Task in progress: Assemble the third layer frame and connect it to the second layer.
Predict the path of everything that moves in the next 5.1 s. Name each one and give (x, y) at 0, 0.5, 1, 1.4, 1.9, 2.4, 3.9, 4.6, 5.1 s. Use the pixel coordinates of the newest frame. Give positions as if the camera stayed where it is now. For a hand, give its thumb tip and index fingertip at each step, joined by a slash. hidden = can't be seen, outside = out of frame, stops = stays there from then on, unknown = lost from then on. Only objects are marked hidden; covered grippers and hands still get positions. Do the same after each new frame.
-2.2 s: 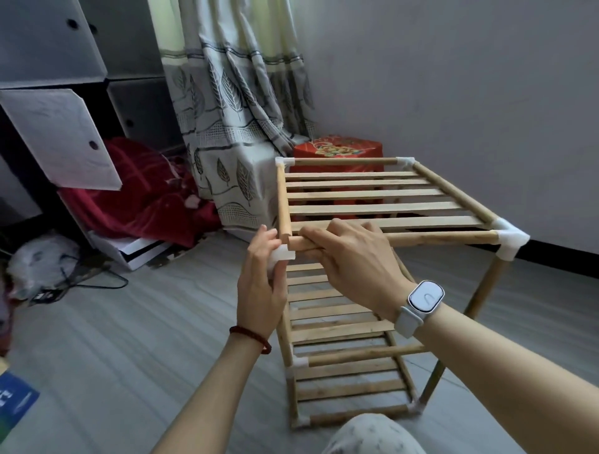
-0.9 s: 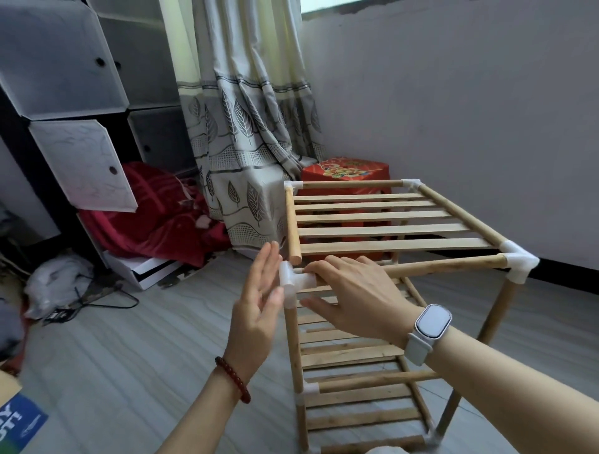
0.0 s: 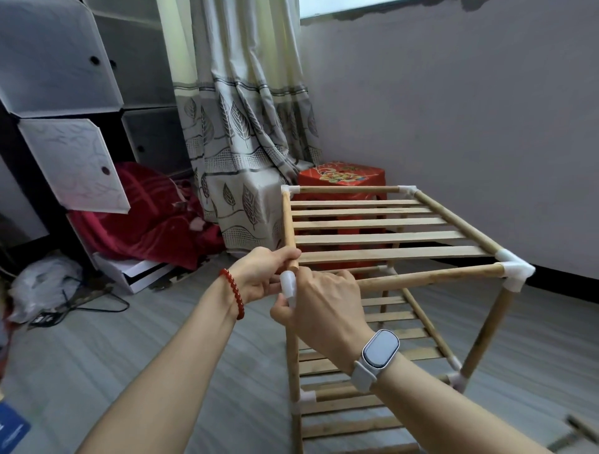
wooden slatted shelf rack: (374, 309) (358, 307) (377, 312) (373, 312) (369, 310) (379, 314) (404, 318) (393, 313) (384, 310)
left hand: (302, 253)/(300, 264) (367, 262)/(337, 259) (541, 328)/(500, 307) (548, 326)/(508, 307) (517, 332)/(515, 307) (469, 293)/(449, 285) (322, 249)/(335, 245) (364, 253)/(359, 250) (385, 265)/(375, 249)
right hand: (278, 288)/(296, 278) (387, 311)/(392, 311) (555, 319)/(534, 315) (552, 318)/(537, 321) (543, 307)/(523, 316) (559, 283)/(542, 268) (392, 267)/(391, 261) (513, 270)/(510, 253) (527, 270)/(524, 251)

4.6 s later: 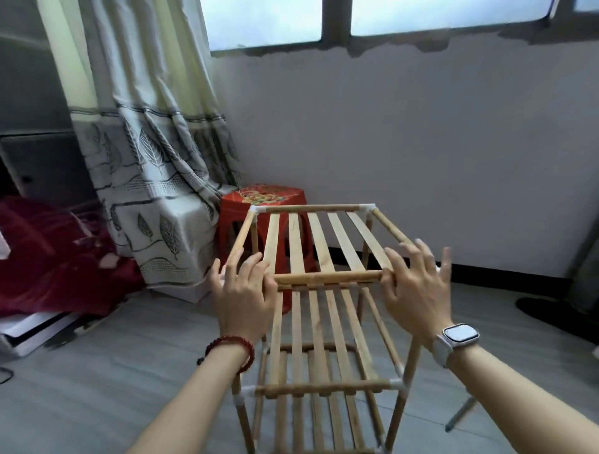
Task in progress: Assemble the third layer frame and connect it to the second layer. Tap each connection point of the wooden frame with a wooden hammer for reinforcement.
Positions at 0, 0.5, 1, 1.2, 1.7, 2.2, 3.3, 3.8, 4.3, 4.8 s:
wooden slatted shelf rack: (320, 323) (312, 321) (291, 322) (291, 322) (291, 322) (291, 322) (306, 317) (305, 318) (307, 314) (302, 322)
wooden mallet handle: (461, 413) (461, 413) (461, 413) (461, 413) (470, 415) (518, 294) (511, 237) (512, 226) (519, 244) outside
wooden mallet head: (478, 389) (478, 389) (478, 389) (478, 389) (469, 395) (497, 247) (485, 177) (488, 166) (500, 369) (500, 369)
left hand: (267, 271)/(267, 268) (289, 279)/(281, 265) (482, 393)/(485, 370) (460, 390)/(458, 369) (434, 391)/(429, 379) (489, 308)/(482, 301) (390, 267)/(381, 262) (390, 279)/(379, 254) (394, 246)/(381, 223) (468, 429)/(466, 407)
right hand: (387, 268)/(387, 254) (399, 266)/(398, 252) (520, 414)/(512, 415) (492, 425)/(491, 432) (466, 433)/(468, 428) (530, 318)/(521, 310) (524, 274)/(517, 282) (527, 260)/(520, 274) (517, 274)/(509, 287) outside

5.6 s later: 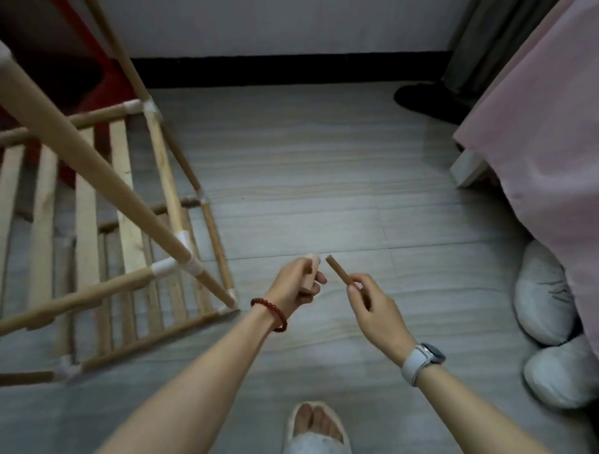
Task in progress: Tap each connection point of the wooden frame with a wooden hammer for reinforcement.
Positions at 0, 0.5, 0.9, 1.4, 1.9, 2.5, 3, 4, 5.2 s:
wooden slatted shelf rack: (84, 206) (84, 206) (84, 206) (84, 206) (84, 206) (53, 186) (61, 195) (58, 195) (66, 188)
wooden mallet handle: (348, 281) (271, 217) hidden hidden hidden hidden hidden hidden outside
left hand: (310, 264)/(319, 267) (194, 127)/(200, 122) unknown
right hand: (348, 287)/(342, 286) (287, 242)/(274, 217) unknown

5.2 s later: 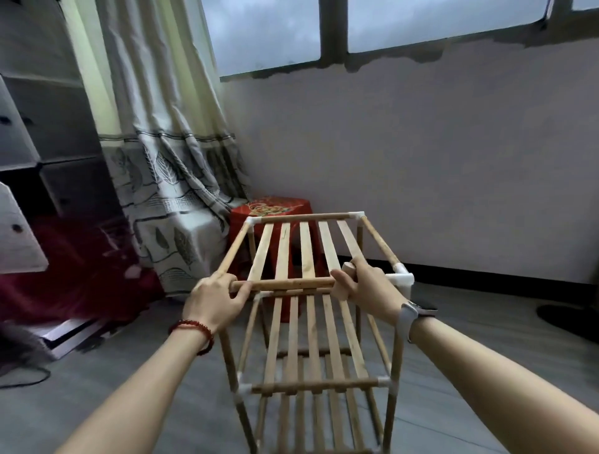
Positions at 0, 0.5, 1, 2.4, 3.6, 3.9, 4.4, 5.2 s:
wooden slatted shelf rack: (311, 328) (336, 329) (384, 323) (378, 326) (410, 334) (421, 328) (417, 328) (432, 335)
wooden mallet handle: (412, 305) (523, 306) hidden outside hidden hidden outside hidden
wooden mallet head: (344, 279) (436, 265) (537, 234) (510, 279) (557, 252) outside (571, 288) (542, 274)
left hand: (249, 282)/(240, 287) (379, 323)/(378, 304) (477, 296)/(456, 292) (442, 303)/(436, 291) (554, 322)/(535, 293) (550, 317)/(510, 309) (533, 315)/(510, 299) (455, 307)/(446, 269)
right hand: (332, 270)/(340, 273) (419, 256)/(430, 255) (517, 219)/(540, 227) (490, 269)/(508, 277) (538, 237)/(560, 245) outside (554, 273)/(574, 279) (529, 258)/(540, 268)

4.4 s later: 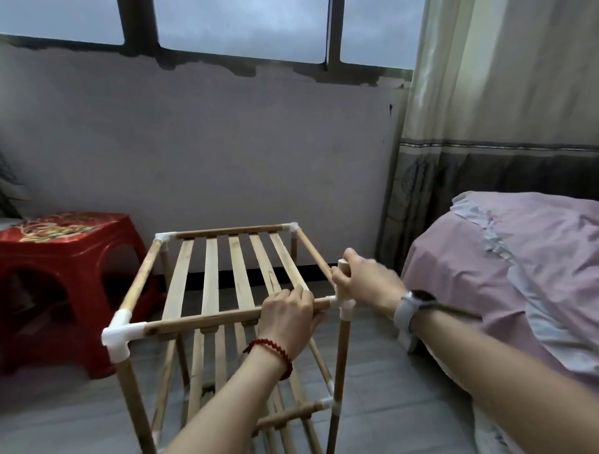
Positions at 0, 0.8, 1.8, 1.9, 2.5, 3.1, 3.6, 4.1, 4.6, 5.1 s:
wooden slatted shelf rack: (234, 346) (242, 352) (174, 357) (181, 350) (177, 354) (179, 360) (170, 353) (161, 372) (174, 358) (165, 366)
wooden mallet handle: (449, 309) hidden (376, 252) (398, 234) (385, 299) (355, 322) hidden hidden hidden hidden
wooden mallet head: (343, 275) (323, 268) (276, 248) (282, 205) (282, 274) (264, 289) (98, 290) (39, 266) (117, 285) (267, 266)
left hand: (325, 304)/(310, 293) (263, 315)/(255, 278) (275, 299)/(268, 292) (270, 296)/(263, 290) (252, 306)/(246, 300) (188, 323)/(191, 301) (40, 330)/(51, 331) (47, 358)/(58, 351) (54, 340)/(63, 350) (189, 274)/(195, 270)
right hand: (332, 265)/(345, 268) (313, 256)/(321, 263) (256, 239)/(275, 237) (265, 186)/(285, 190) (266, 265)/(282, 264) (248, 281)/(264, 274) (65, 278)/(99, 275) (7, 258)/(49, 255) (100, 264)/(123, 265) (269, 249)/(270, 258)

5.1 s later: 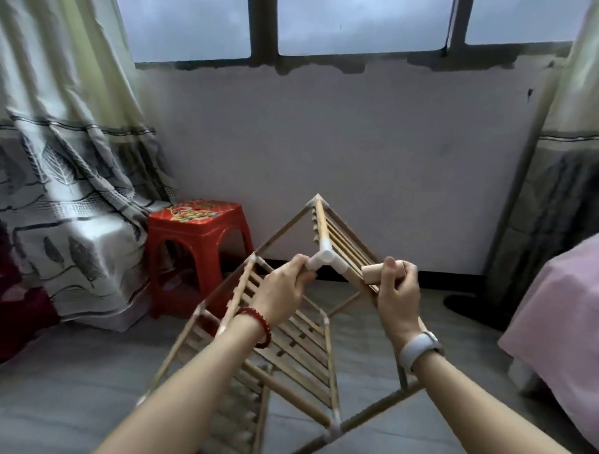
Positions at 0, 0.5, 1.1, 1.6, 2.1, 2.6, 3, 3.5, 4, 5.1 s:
wooden slatted shelf rack: (285, 346) (346, 376) (353, 378) (352, 372) (354, 373) (357, 377) (379, 372) (376, 375) (376, 370) (337, 360)
wooden mallet handle: hidden outside outside outside outside (504, 442) outside hidden hidden (456, 438)
wooden mallet head: (382, 272) (532, 415) (566, 360) (526, 380) (520, 401) (397, 382) (415, 379) (432, 344) (429, 386) (395, 360)
left hand: (309, 269)/(313, 266) (479, 400)/(465, 391) (478, 429)/(462, 425) (479, 421)/(463, 418) (430, 418)/(424, 409) (309, 392)/(307, 388) (371, 401)/(366, 396) (368, 414)/(363, 411) (368, 399)/(364, 390) outside/(323, 444)
right hand: (386, 255)/(386, 265) (531, 393)/(532, 408) (550, 352)/(563, 361) (505, 370)/(520, 379) (510, 379)/(522, 393) (384, 368)/(397, 374) (408, 355)/(419, 362) (424, 331)/(435, 340) (419, 363)/(427, 369) (388, 355)/(390, 355)

